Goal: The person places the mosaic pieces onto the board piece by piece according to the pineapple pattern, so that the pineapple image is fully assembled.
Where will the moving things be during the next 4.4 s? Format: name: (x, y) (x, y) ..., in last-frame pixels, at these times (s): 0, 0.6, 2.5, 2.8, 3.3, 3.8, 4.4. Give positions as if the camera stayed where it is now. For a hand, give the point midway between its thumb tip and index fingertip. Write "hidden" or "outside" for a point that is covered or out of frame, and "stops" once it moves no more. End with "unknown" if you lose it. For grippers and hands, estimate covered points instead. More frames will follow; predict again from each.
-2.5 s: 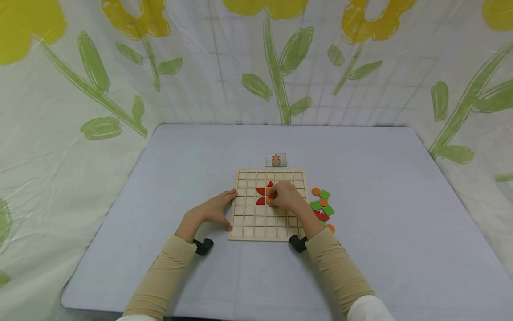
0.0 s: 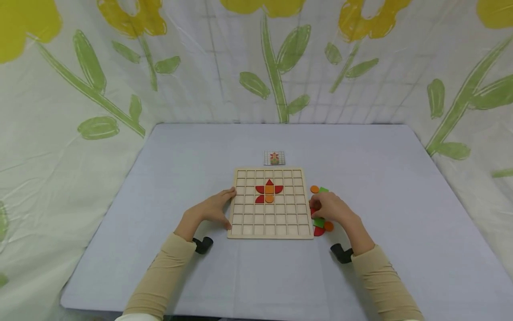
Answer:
red quarter-circle piece: (313, 210) (311, 203) (288, 193) (286, 193) (283, 197) (279, 198) (278, 199)
right hand: (308, 214) (305, 204) (283, 195) (282, 194) (278, 197) stops

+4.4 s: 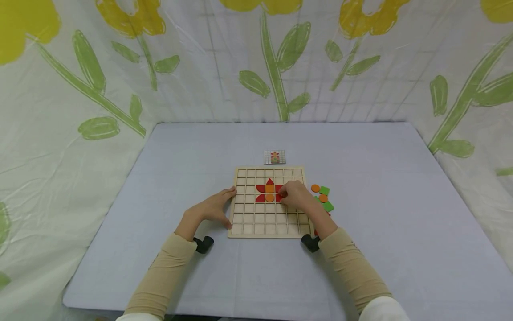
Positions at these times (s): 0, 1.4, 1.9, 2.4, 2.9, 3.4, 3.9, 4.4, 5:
orange circle piece: (315, 188) (316, 188) (312, 183) (293, 185) (275, 195) (264, 203) (261, 206) stops
right hand: (276, 198) (311, 188) (307, 183) (288, 186) (272, 196) (259, 204) stops

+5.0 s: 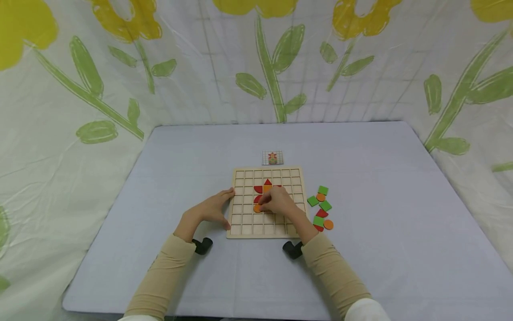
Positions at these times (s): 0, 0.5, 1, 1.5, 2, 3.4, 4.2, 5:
green square piece: (322, 190) (322, 190) (322, 190) (323, 190) (323, 189) (287, 197) (269, 206) (268, 207)
right hand: (255, 207) (287, 189) (323, 187) (322, 191) (322, 189) (285, 196) (266, 206) (264, 208)

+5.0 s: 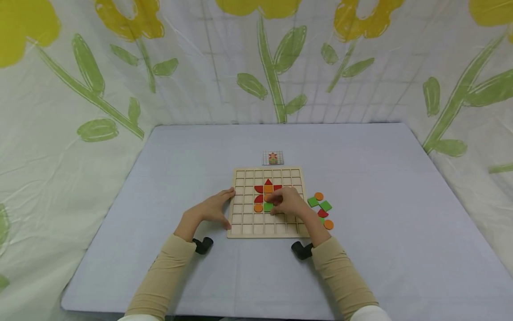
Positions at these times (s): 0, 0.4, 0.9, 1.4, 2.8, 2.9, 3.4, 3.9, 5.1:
orange circle piece: (319, 196) (319, 196) (319, 196) (319, 196) (313, 192) (310, 192) (297, 193) (286, 197) (279, 207)
right hand: (265, 208) (265, 208) (281, 197) (314, 190) (308, 191) (306, 191) (292, 192) (282, 198) (275, 206)

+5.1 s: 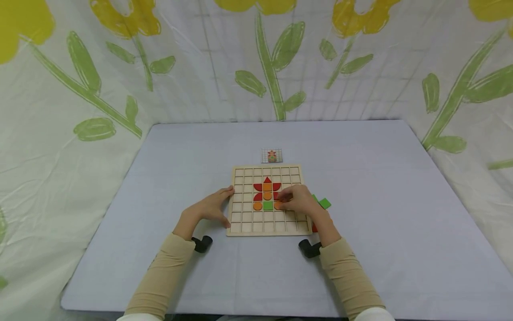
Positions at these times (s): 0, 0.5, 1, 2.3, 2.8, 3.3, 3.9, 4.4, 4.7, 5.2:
green square piece: (325, 203) (325, 203) (325, 203) (326, 202) (322, 197) (308, 197) (287, 202) (265, 209) (260, 214) (258, 215)
right hand: (274, 204) (282, 200) (321, 194) (323, 203) (319, 199) (305, 199) (282, 204) (261, 211) (255, 215) (254, 217)

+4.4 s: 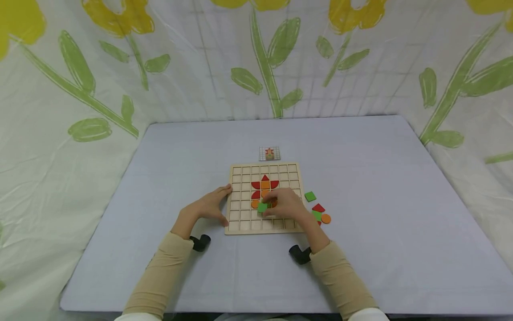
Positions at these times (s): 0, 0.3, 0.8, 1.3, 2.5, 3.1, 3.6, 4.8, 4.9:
orange circle piece: (326, 218) (326, 218) (326, 218) (326, 218) (326, 219) (320, 210) (301, 208) (267, 214) (266, 214)
right hand: (259, 210) (253, 214) (251, 215) (253, 214) (323, 221) (317, 213) (297, 210) (262, 216) (262, 215)

